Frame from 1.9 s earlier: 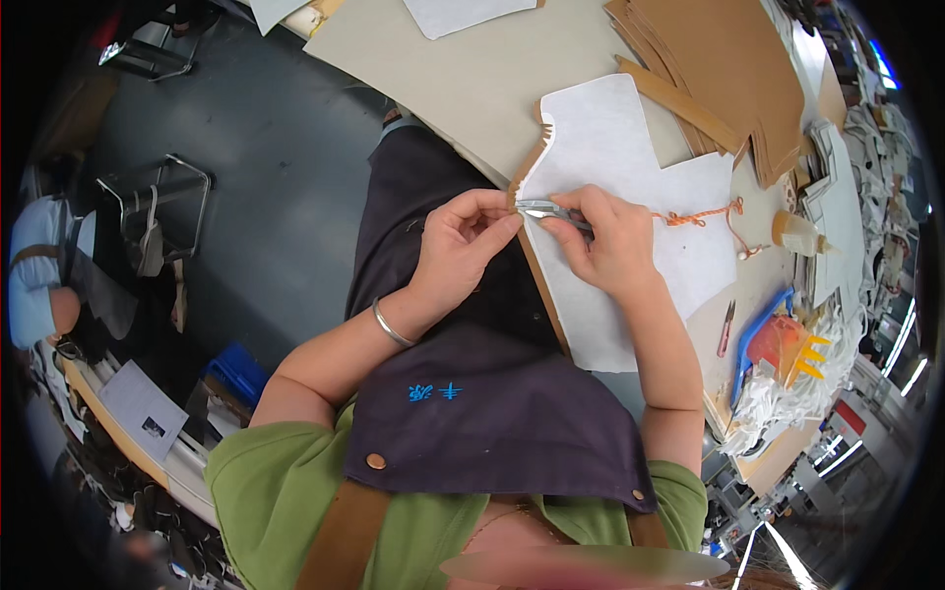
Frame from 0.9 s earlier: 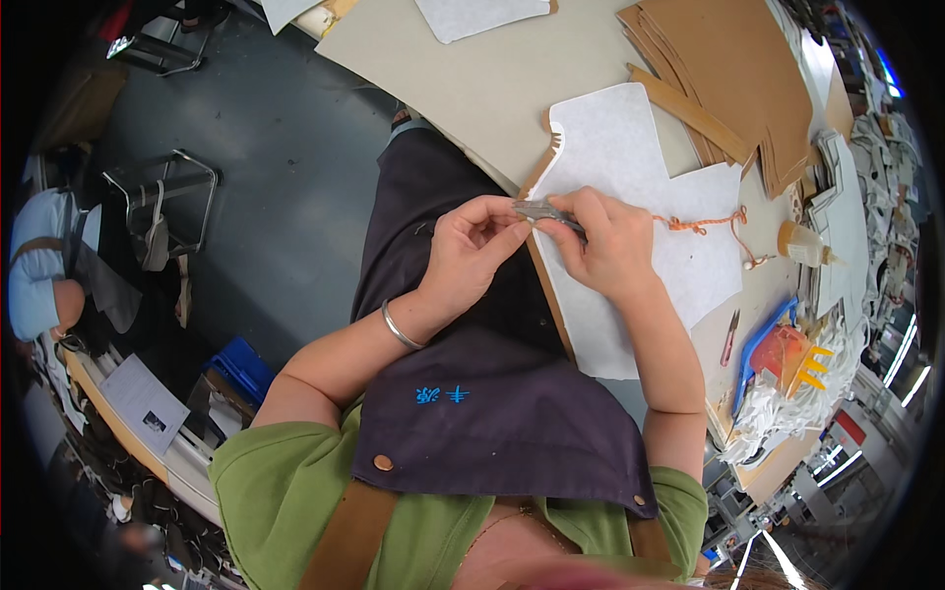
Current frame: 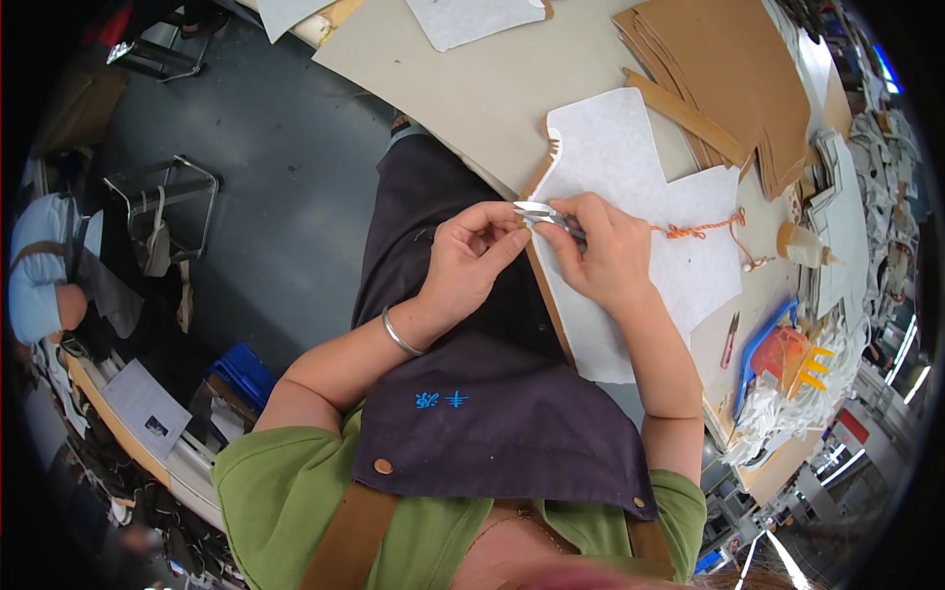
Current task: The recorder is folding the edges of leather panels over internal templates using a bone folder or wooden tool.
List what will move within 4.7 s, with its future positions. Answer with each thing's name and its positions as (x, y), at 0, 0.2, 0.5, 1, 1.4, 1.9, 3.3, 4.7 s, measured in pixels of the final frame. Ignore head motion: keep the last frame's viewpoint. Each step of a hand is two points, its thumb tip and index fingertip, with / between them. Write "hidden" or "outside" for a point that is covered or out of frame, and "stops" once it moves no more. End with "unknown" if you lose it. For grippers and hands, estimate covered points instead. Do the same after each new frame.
brown leather panel with white backing: (623, 204) (621, 204) (626, 203) (622, 206) (621, 205) (623, 204) (625, 206) (610, 230)
metal thread snips with orange cord: (549, 217) (550, 218) (569, 214) (548, 219) (561, 218) (555, 216) (555, 216) (654, 230)
left hand: (525, 237)/(528, 220) (525, 237)/(527, 222) (526, 237)/(529, 217) (524, 237)/(528, 215) (525, 238)/(528, 217) (522, 229)/(527, 210) (520, 231)/(526, 208) (517, 185)/(505, 195)
right hand: (537, 223)/(560, 213) (536, 224)/(559, 215) (546, 217)/(567, 211) (536, 227)/(559, 217) (541, 222)/(564, 215) (542, 223)/(565, 215) (540, 220)/(561, 216) (637, 221)/(650, 215)

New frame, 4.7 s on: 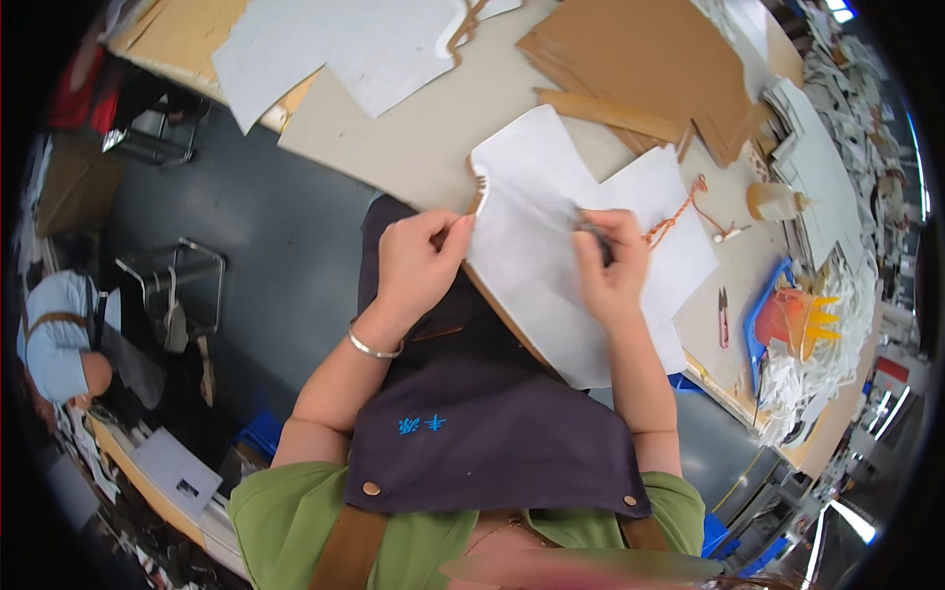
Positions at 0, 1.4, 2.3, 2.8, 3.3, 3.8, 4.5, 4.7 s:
brown leather panel with white backing: (561, 243) (497, 186) (511, 210) (514, 211) stops
metal thread snips with orange cord: (594, 232) (742, 267) stops
flat wooden folding tool: (608, 115) (739, 267) (726, 278) (742, 278) (738, 292) (715, 294) (716, 259) (714, 256)
left hand: (466, 223)/(460, 234) (564, 256)/(592, 242) (567, 286)/(598, 284) stops
right hand: (583, 228)/(595, 219) (749, 232)/(742, 218) (748, 251)/(714, 280) (752, 249)/(713, 274) (755, 269)/(711, 289) (728, 279)/(685, 291) (714, 230)/(679, 256) (713, 231)/(677, 255)

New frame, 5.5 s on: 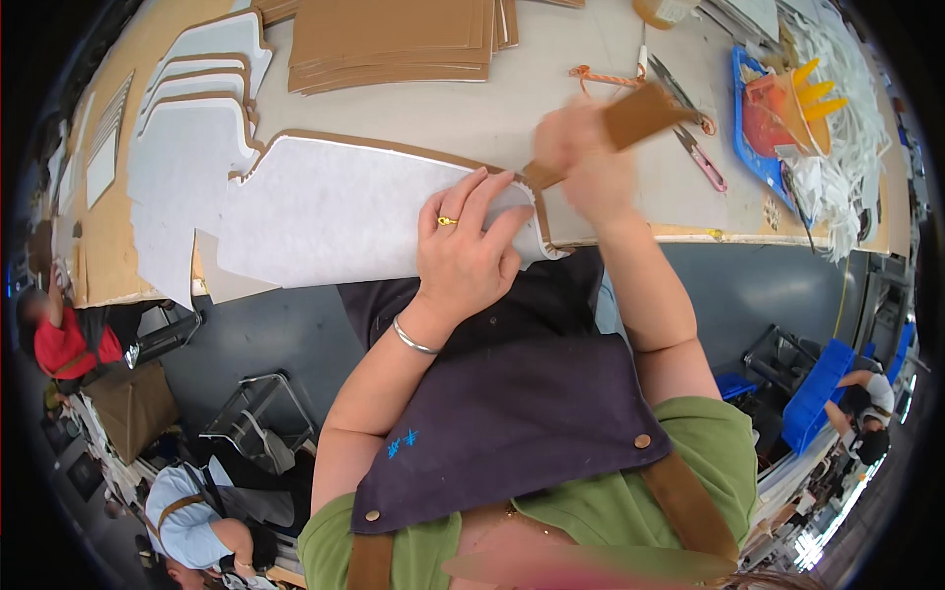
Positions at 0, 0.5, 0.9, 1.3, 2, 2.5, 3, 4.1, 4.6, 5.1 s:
brown leather panel with white backing: (393, 212) (396, 212) (394, 211) (413, 223) (475, 258) (471, 254) (474, 250) (477, 251) (464, 242) (473, 220)
flat wooden folding tool: (602, 136) (611, 164) (650, 163) (460, 151) (585, 87) (562, 58) (493, 77) (559, 91) (540, 99) (505, 86)
left hand: (497, 234)/(523, 211) (498, 234)/(521, 212) (496, 234)/(529, 186) (534, 298)/(573, 282) (479, 212)/(493, 181) (478, 212)/(493, 175) (478, 215)/(495, 178) (474, 212)/(492, 178) (414, 259)/(371, 240) (420, 267)/(392, 243)
right hand: (575, 101)/(576, 154) (619, 124)/(595, 177) (655, 113)/(634, 161) (456, 185)/(487, 162) (583, 39)/(587, 100) (516, 33)/(527, 93) (471, 46)/(494, 98) (524, 61)/(528, 114) (534, 58)/(535, 115) (473, 73)/(483, 122)

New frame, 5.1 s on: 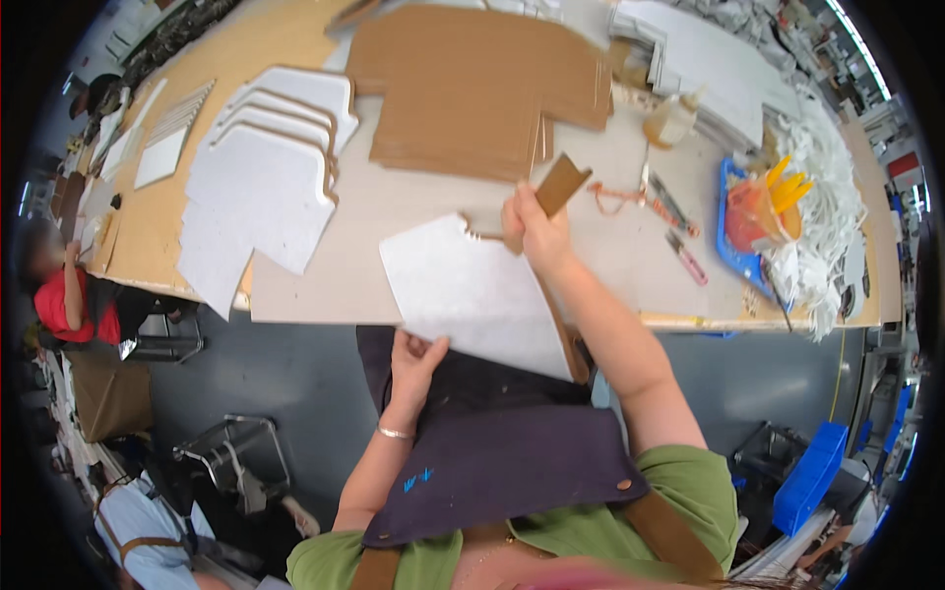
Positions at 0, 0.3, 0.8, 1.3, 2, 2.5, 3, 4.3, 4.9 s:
brown leather panel with white backing: (495, 307) (491, 313) (472, 312) (178, 443) (508, 256) (500, 227) (480, 70) (477, 66) (470, 106)
flat wooden folding tool: (543, 198) (615, 205) (632, 234) stops
brown leather panel with white backing: (251, 201) (251, 201) (251, 201) (251, 201) (251, 201) (251, 201) (251, 201) (253, 205) (307, 247)
left hand: (445, 339)/(421, 316) (445, 344)/(413, 314) (436, 341)/(401, 314) (264, 299)/(217, 268) (402, 330)/(378, 275) (345, 286)/(339, 252) (337, 188)/(327, 149) (319, 251)/(308, 219) (384, 291)/(373, 277)
right hand: (520, 184)/(521, 224) (595, 211)/(606, 219) (482, 302)/(494, 245) (268, 486)/(214, 514) (670, 218)/(648, 203) (643, 258)/(649, 212) (568, 89)/(578, 66) (469, 125)/(450, 116) (429, 251)/(418, 250)

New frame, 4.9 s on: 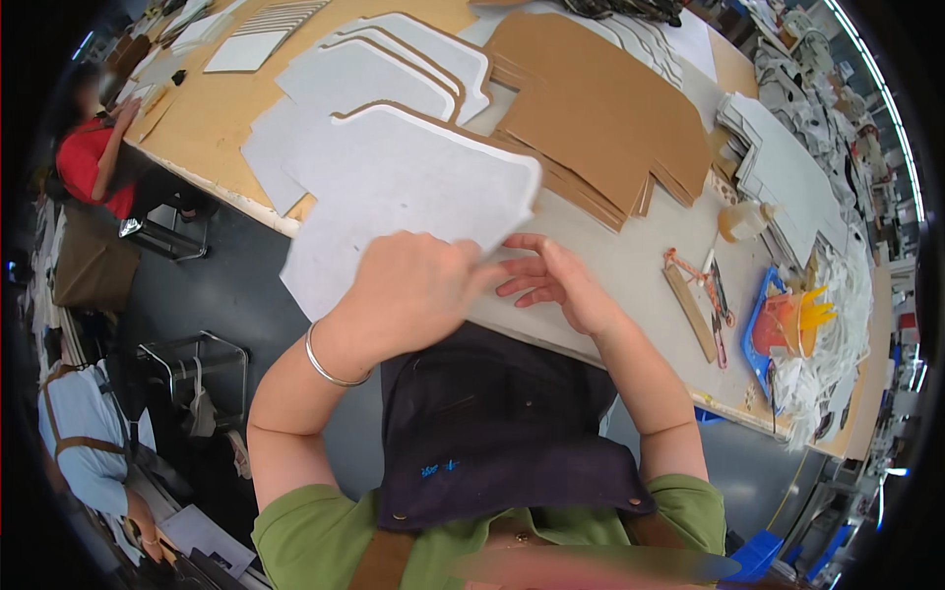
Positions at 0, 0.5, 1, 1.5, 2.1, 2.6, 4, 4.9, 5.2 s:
flat wooden folding tool: (690, 313) (690, 313) (690, 313) (690, 313) (690, 313) (690, 313) (676, 337) stops
brown leather panel with white backing: (402, 199) (507, 284) (540, 317) (554, 319) (554, 320) (548, 316) (540, 338) (543, 330) (546, 327)
left hand: (467, 274)/(457, 255) (504, 286)/(515, 229) (606, 291)/(623, 274) (597, 298)/(604, 292) (592, 282)/(605, 275) (587, 285)/(597, 274) (577, 353)/(607, 339) (569, 366)/(600, 340) (572, 366)/(606, 343)
right hand: (528, 253)/(505, 245) (613, 323)/(607, 312) (617, 310)/(625, 295) (620, 302)/(624, 295) (622, 300)/(619, 283) (620, 310)/(607, 289) (645, 343)/(649, 321) (642, 362)/(630, 347) (639, 361)/(629, 346)

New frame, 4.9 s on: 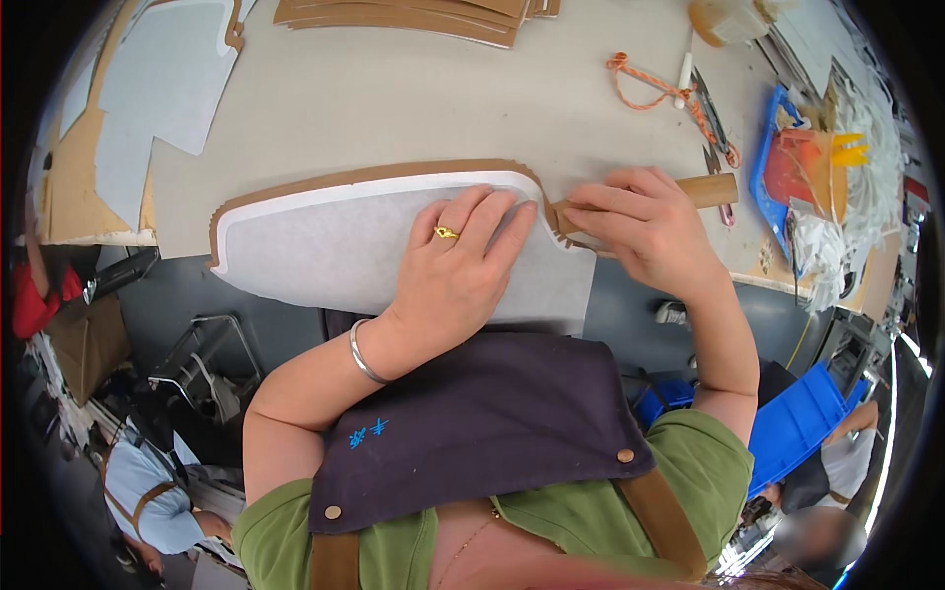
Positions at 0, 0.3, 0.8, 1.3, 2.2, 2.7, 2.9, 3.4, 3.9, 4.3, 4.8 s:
flat wooden folding tool: (644, 202) (642, 200) (641, 183) (630, 153) (606, 108) (568, 83) (548, 83) (468, 88) (605, 121) (568, 88) (491, 73)
left hand: (496, 253)/(530, 211) (500, 253)/(538, 216) (493, 253)/(524, 217) (491, 253)/(524, 218) (494, 259)/(526, 219) (486, 258)/(524, 217) (487, 258)/(525, 218) (488, 256)/(527, 217) (538, 271)/(578, 236) (478, 258)/(476, 199) (482, 258)/(480, 200)
right hand: (603, 231)/(578, 212) (598, 231)/(578, 211) (594, 221)/(573, 200) (582, 200)/(561, 184) (580, 189)/(555, 174) (558, 179)/(556, 173) (551, 179)/(531, 169) (465, 172)/(438, 173) (578, 175)/(558, 169) (553, 179)/(537, 176) (487, 171)/(477, 166)

